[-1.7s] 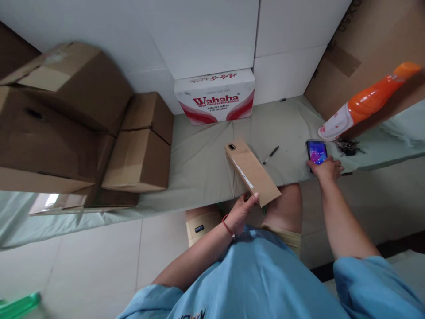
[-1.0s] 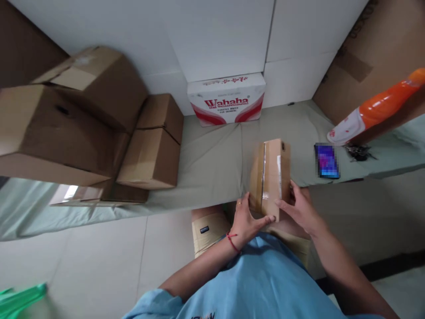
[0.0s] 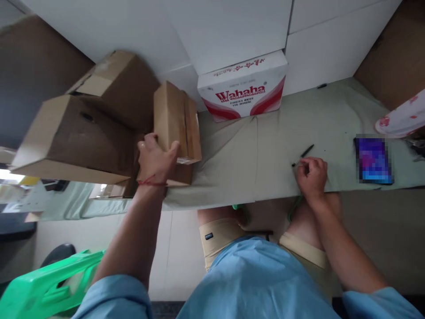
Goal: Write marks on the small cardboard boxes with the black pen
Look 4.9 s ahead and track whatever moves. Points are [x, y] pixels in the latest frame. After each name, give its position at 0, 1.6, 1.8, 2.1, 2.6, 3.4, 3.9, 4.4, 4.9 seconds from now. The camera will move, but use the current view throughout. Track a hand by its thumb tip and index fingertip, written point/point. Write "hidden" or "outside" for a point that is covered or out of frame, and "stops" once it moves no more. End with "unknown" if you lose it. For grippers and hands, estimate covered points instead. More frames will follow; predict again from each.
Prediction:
narrow taped cardboard box with white label: [177, 124] [198, 121] stops
flat cardboard box with round black mark: [78, 139] hidden [230, 187] [263, 192] [271, 210] [253, 225] [250, 250] [253, 253] [251, 249]
right hand: [302, 166]/[300, 162] [304, 167]/[301, 164] [305, 167]/[301, 164] [307, 174]/[303, 172] [300, 201]/[286, 197] [284, 249]/[298, 208] [279, 242]/[285, 212] [283, 240]/[292, 212] [286, 237]/[289, 217]

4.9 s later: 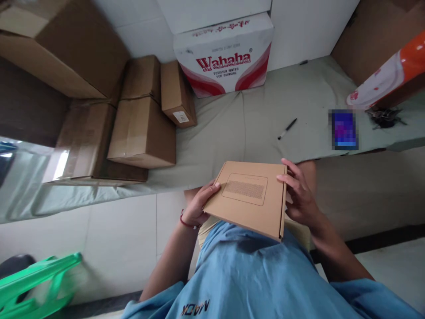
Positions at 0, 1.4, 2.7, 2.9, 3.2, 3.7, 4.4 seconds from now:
flat cardboard box with round black mark: [248, 197] [241, 192] [237, 162] stops
black pen: [288, 128] [288, 128] [287, 130] [300, 114] [259, 132] [267, 145] [268, 145]
left hand: [218, 180]/[229, 180] [203, 180]/[212, 182] [246, 169]/[247, 157] stops
right hand: [275, 197]/[278, 177] [270, 204]/[275, 182] [290, 132]/[290, 131] [285, 118]/[296, 122] [251, 131]/[255, 132] [254, 142]/[253, 141] [256, 143]/[254, 147]

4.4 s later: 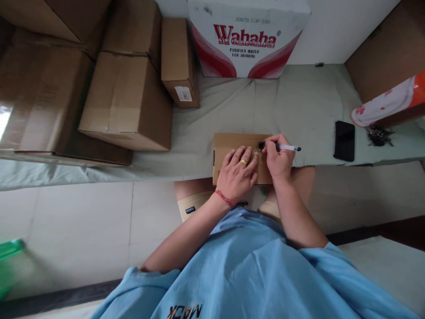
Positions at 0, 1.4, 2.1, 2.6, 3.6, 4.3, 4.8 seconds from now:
black pen: [282, 146] [282, 147] [289, 149] [288, 150] [286, 153] [283, 152] [301, 149]
right hand: [269, 142]/[266, 146] [268, 144]/[266, 149] [276, 143]/[273, 146] [276, 144]/[273, 146] [274, 147]/[273, 153] [269, 148]/[269, 154] [292, 139]/[290, 139]

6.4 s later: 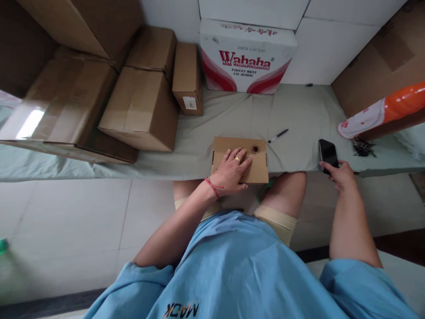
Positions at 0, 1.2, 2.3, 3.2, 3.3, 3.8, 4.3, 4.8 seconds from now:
flat cardboard box with round black mark: [240, 159] [236, 156] [239, 156] [238, 157] [238, 157] [239, 160] [240, 165] [262, 166]
black smartphone: [329, 156] [259, 159] [327, 150] stops
left hand: [246, 186]/[251, 159] [243, 172]/[244, 160] [249, 181]/[246, 161] [207, 163]/[203, 179] [211, 165]/[210, 177] [229, 178]/[220, 173] [223, 198]/[219, 191] [232, 192]/[241, 191]
right hand: [319, 159]/[332, 161] [248, 176]/[271, 156] [313, 157]/[326, 157] [269, 180]/[261, 185] [269, 178]/[259, 182] [269, 181]/[264, 185] [275, 175]/[263, 177] [281, 174]/[276, 164]

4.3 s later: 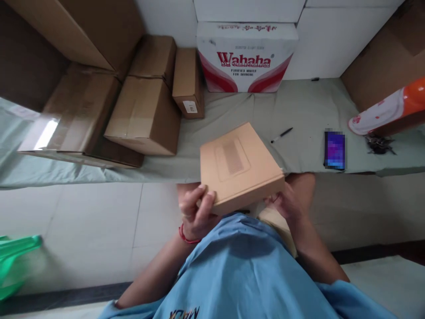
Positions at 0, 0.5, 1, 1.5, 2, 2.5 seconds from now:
flat cardboard box with round black mark: [240, 167] [263, 169] [332, 98] [333, 84] stops
left hand: [223, 202]/[217, 195] [233, 195]/[241, 194] [223, 171]/[224, 164] [223, 173]/[225, 166] [198, 112]/[171, 103] [199, 113]/[158, 103]
right hand: [277, 178]/[266, 179] [283, 176]/[279, 166] [344, 102]/[338, 105] [345, 77]/[334, 91] [255, 159]/[250, 157] [257, 157]/[252, 155]

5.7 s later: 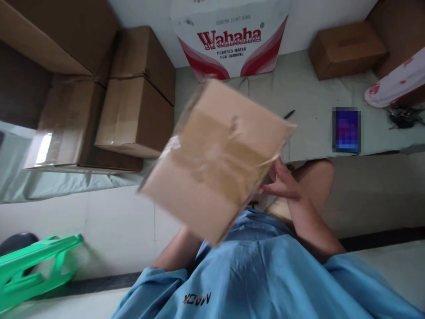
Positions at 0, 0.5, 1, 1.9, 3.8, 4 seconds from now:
narrow taped cardboard box with white label: hidden [283, 135] [266, 151] [277, 173] [234, 152] [234, 150]

